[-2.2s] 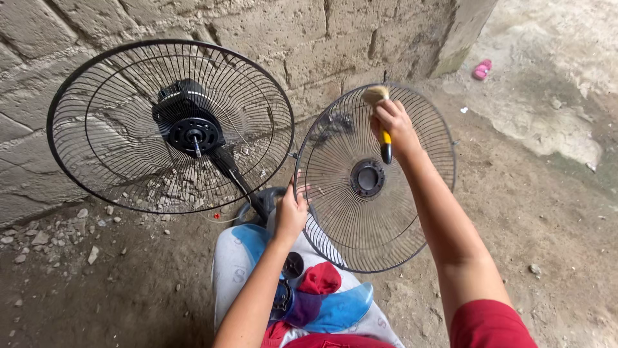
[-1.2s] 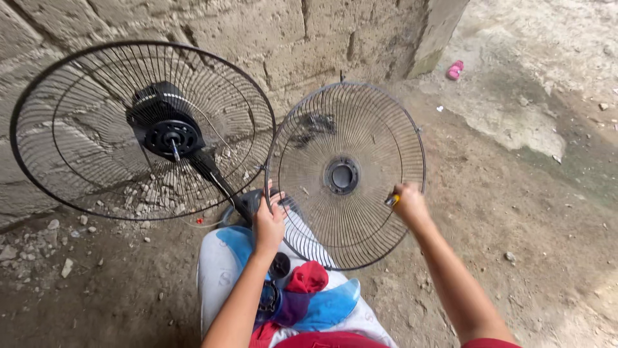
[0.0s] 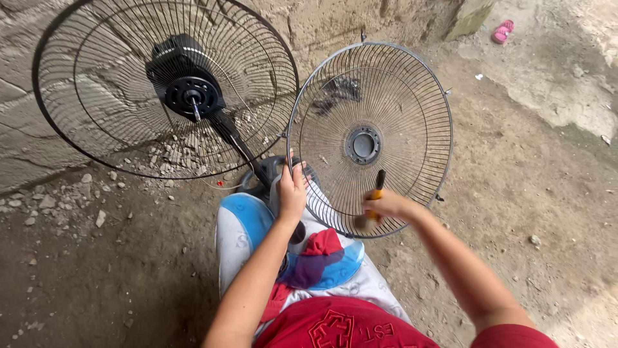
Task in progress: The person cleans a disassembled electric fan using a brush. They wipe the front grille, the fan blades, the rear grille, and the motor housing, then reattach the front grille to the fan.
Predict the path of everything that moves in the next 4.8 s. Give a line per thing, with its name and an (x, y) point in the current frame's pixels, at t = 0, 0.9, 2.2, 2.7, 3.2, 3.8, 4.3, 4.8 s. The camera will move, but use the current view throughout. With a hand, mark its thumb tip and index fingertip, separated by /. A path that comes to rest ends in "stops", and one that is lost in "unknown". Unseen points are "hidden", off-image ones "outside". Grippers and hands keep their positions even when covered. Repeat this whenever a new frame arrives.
round wire front fan grille: (367, 141) (375, 146) (378, 145) (379, 147) (383, 152) (390, 155) stops
paintbrush with yellow and black handle: (373, 201) (357, 193) (398, 107) (430, 91) (402, 221) (393, 118) (438, 140) (430, 122)
left hand: (300, 168)/(295, 154) (304, 174)/(299, 154) (307, 179)/(301, 155) (302, 181)/(299, 159) (310, 182)/(304, 159) (306, 184)/(304, 166) (312, 184)/(307, 159) (313, 183)/(310, 162)
right hand: (363, 205)/(364, 210) (347, 196)/(350, 202) (384, 104)/(386, 111) (418, 93)/(419, 87) (391, 220)/(396, 224) (381, 113)/(386, 113) (436, 129)/(439, 130) (416, 117)/(415, 118)

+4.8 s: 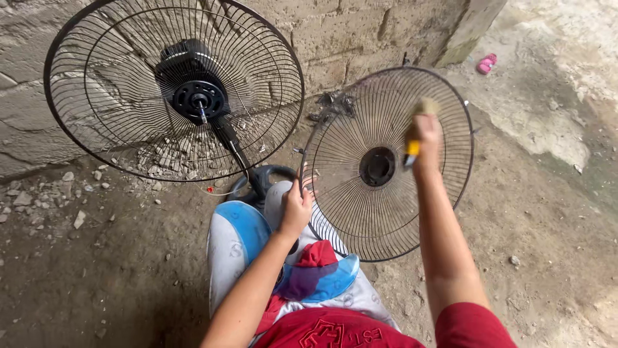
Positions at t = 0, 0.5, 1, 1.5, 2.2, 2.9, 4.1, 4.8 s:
paintbrush with yellow and black handle: (418, 135) (386, 152) (420, 167) (415, 186) (403, 189) (390, 155) (366, 192) (373, 200)
right hand: (405, 130)/(404, 131) (375, 145)/(380, 148) (415, 156)/(413, 160) (405, 179)/(405, 180) (391, 179)/(388, 179) (370, 151)/(376, 162) (376, 162)/(377, 167) (369, 195)/(370, 194)

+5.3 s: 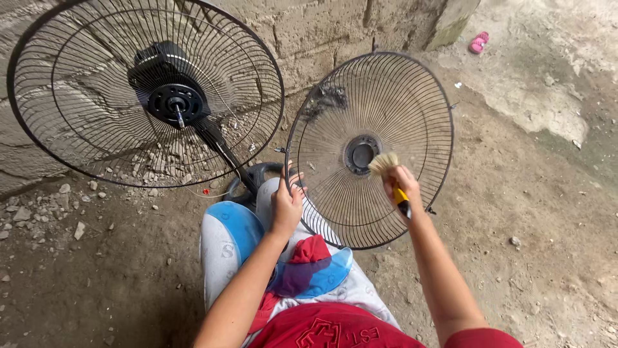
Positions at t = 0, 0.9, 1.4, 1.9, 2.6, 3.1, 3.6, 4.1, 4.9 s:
round wire front fan grille: (367, 152) (368, 154) (376, 158) (374, 159) (364, 158) (365, 151) (383, 162) (373, 163) (378, 157)
paintbrush with yellow and black handle: (395, 186) (370, 216) (351, 121) (396, 98) (388, 235) (358, 215) (408, 123) (460, 151) (398, 254)
left hand: (295, 187)/(289, 162) (298, 188)/(292, 164) (300, 190)/(298, 176) (299, 188)/(296, 169) (299, 190)/(292, 166) (296, 183)/(291, 166) (301, 189)/(298, 169) (300, 190)/(297, 170) (303, 177)/(298, 159)
right hand: (379, 187)/(377, 182) (365, 211)/(370, 209) (339, 113)/(340, 113) (382, 83)/(383, 85) (373, 226)/(373, 229) (351, 213)/(353, 217) (394, 123)/(396, 116) (451, 147)/(457, 138) (388, 237)/(379, 235)

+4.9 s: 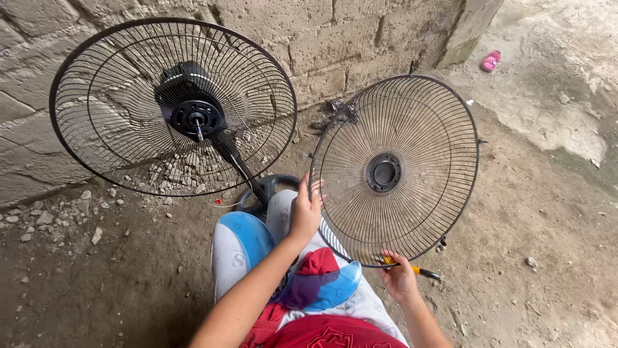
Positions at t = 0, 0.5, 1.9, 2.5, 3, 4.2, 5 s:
round wire front fan grille: (390, 171) (388, 179) (431, 193) (414, 166) (377, 158) (372, 145) (377, 161)
paintbrush with yellow and black handle: (410, 269) (439, 263) (527, 258) (413, 242) (439, 195) (341, 232) (407, 41)
left hand: (315, 190)/(311, 172) (318, 190)/(312, 177) (410, 217)/(392, 215) (344, 156)/(352, 171) (313, 161)/(324, 177) (286, 162)/(297, 177) (296, 174)/(308, 188)
right hand: (400, 251)/(391, 249) (422, 249)/(411, 248) (514, 233)/(497, 237) (401, 225)/(402, 225) (430, 180)/(426, 186) (342, 219)/(343, 208) (378, 59)/(373, 70)

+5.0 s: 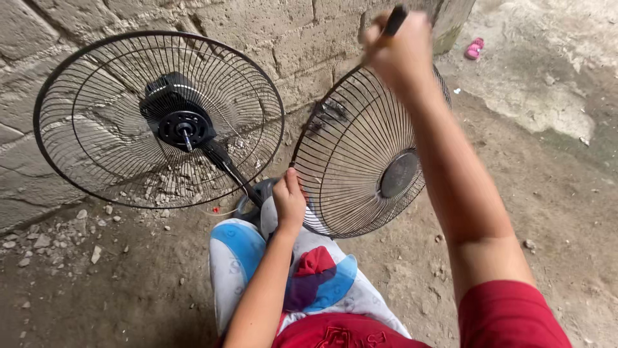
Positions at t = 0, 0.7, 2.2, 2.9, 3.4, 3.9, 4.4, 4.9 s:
round wire front fan grille: (369, 153) (385, 145) (336, 136) (321, 127) (302, 120) (210, 121) (227, 115) (243, 107)
paintbrush with yellow and black handle: (386, 34) (329, 121) (352, 214) (371, 197) (319, 229) (324, 162) (303, 210) (303, 217)
left hand: (291, 171)/(303, 184) (294, 170)/(303, 187) (262, 173)/(278, 183) (248, 169)/(267, 178) (215, 172)/(235, 181) (78, 157)/(107, 172) (89, 134)/(118, 154) (107, 121)/(137, 141)
right hand: (360, 53)/(356, 65) (323, 97)/(324, 109) (349, 195)/(353, 196) (363, 185)/(360, 173) (307, 215)/(283, 199) (304, 156)/(296, 143) (291, 199)/(290, 179) (305, 198)/(303, 180)

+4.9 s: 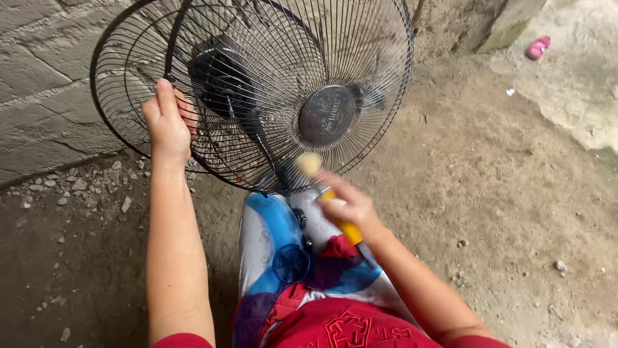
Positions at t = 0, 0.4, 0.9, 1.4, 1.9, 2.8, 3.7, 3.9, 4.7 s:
round wire front fan grille: (293, 85) (280, 86) (278, 79) (260, 83) (272, 86) (265, 116) (268, 130) (267, 134) (243, 127)
paintbrush with yellow and black handle: (336, 208) (357, 179) (410, 146) (377, 76) (418, 103) outside outside outside (212, 23)
left hand: (158, 83)/(183, 107) (145, 92)/(172, 116) (144, 117)/(174, 137) (146, 137)/(173, 155) (136, 172)/(166, 179) (131, 27)/(137, 77) (144, 46)/(149, 89) (135, 64)/(143, 103) (110, 120)/(131, 143)
right hand: (340, 188)/(341, 170) (350, 166)/(353, 148) (391, 123)/(390, 124) (357, 74)/(355, 62) (421, 82)/(405, 85) outside outside outside (193, 20)/(200, 17)

